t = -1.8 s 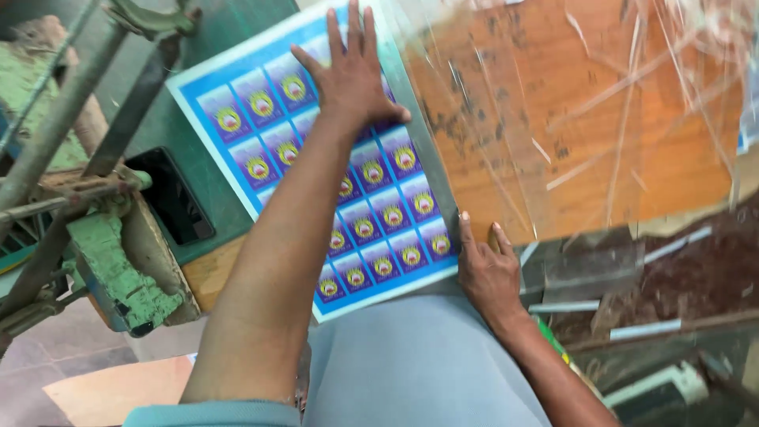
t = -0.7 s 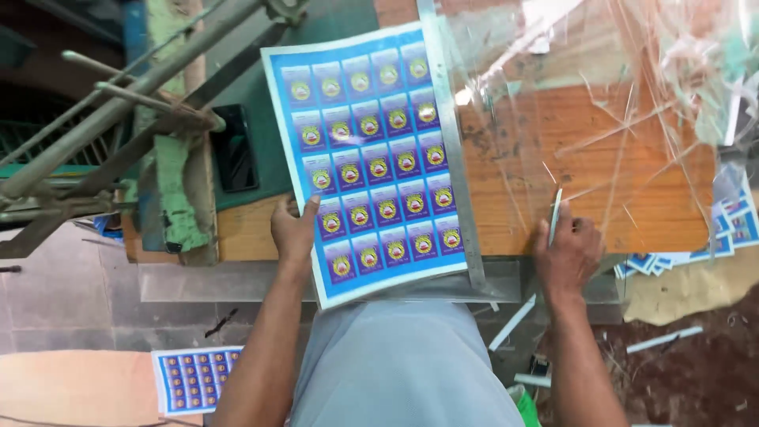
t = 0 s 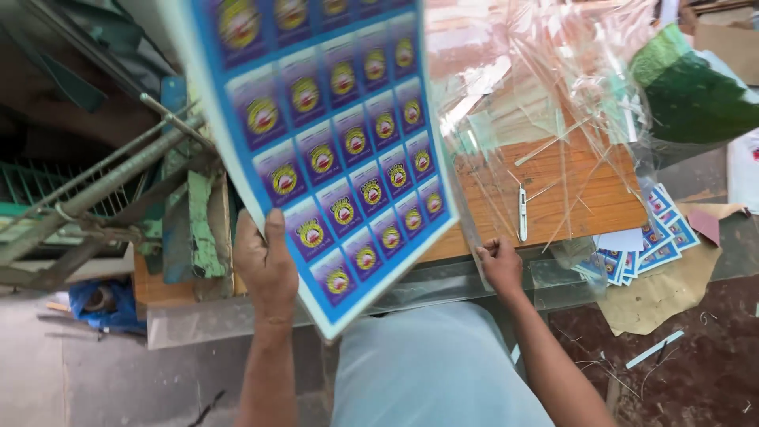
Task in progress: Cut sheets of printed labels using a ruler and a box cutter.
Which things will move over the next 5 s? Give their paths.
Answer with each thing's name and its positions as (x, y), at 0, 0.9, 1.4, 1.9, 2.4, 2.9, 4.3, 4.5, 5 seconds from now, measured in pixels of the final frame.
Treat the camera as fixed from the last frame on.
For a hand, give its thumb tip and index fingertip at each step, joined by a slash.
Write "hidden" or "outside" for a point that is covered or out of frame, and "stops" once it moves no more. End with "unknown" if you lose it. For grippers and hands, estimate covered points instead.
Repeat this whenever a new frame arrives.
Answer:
blue sheet of printed labels: (332, 136) (348, 234) (363, 229) (370, 237) (344, 233) (344, 223) (338, 218) stops
long steel ruler: (453, 180) (460, 157) (445, 165) (445, 174) (418, 175) (414, 167) (409, 165) stops
left hand: (281, 210)/(282, 210) (384, 285)/(379, 284) (331, 298)/(310, 303) (299, 317)/(296, 323) (282, 306)/(247, 303) (424, 187)/(411, 155) (420, 199)/(399, 144) (420, 199)/(391, 144) (418, 199)/(388, 142)
right hand: (478, 248)/(488, 248) (505, 233)/(511, 238) (496, 244)/(505, 232) (489, 252)/(501, 237) (458, 256)/(468, 235) (455, 255)/(461, 235) stops

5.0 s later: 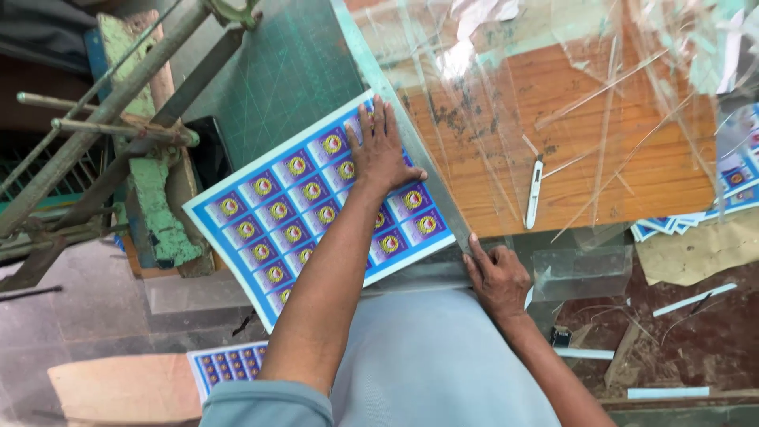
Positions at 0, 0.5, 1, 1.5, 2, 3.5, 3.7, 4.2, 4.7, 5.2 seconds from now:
slim white box cutter: (534, 193) (534, 193) (534, 193) (534, 193) (534, 193) (503, 164) (458, 137) (426, 109) (394, 97) (396, 105)
right hand: (466, 260)/(470, 237) (465, 262)/(470, 238) (467, 259)/(470, 236) (466, 257)/(470, 234) (467, 259)/(470, 235) (506, 176)/(514, 156) (462, 151)/(459, 129) (429, 116)/(431, 119) (398, 101)/(390, 77) (401, 109)/(393, 87)

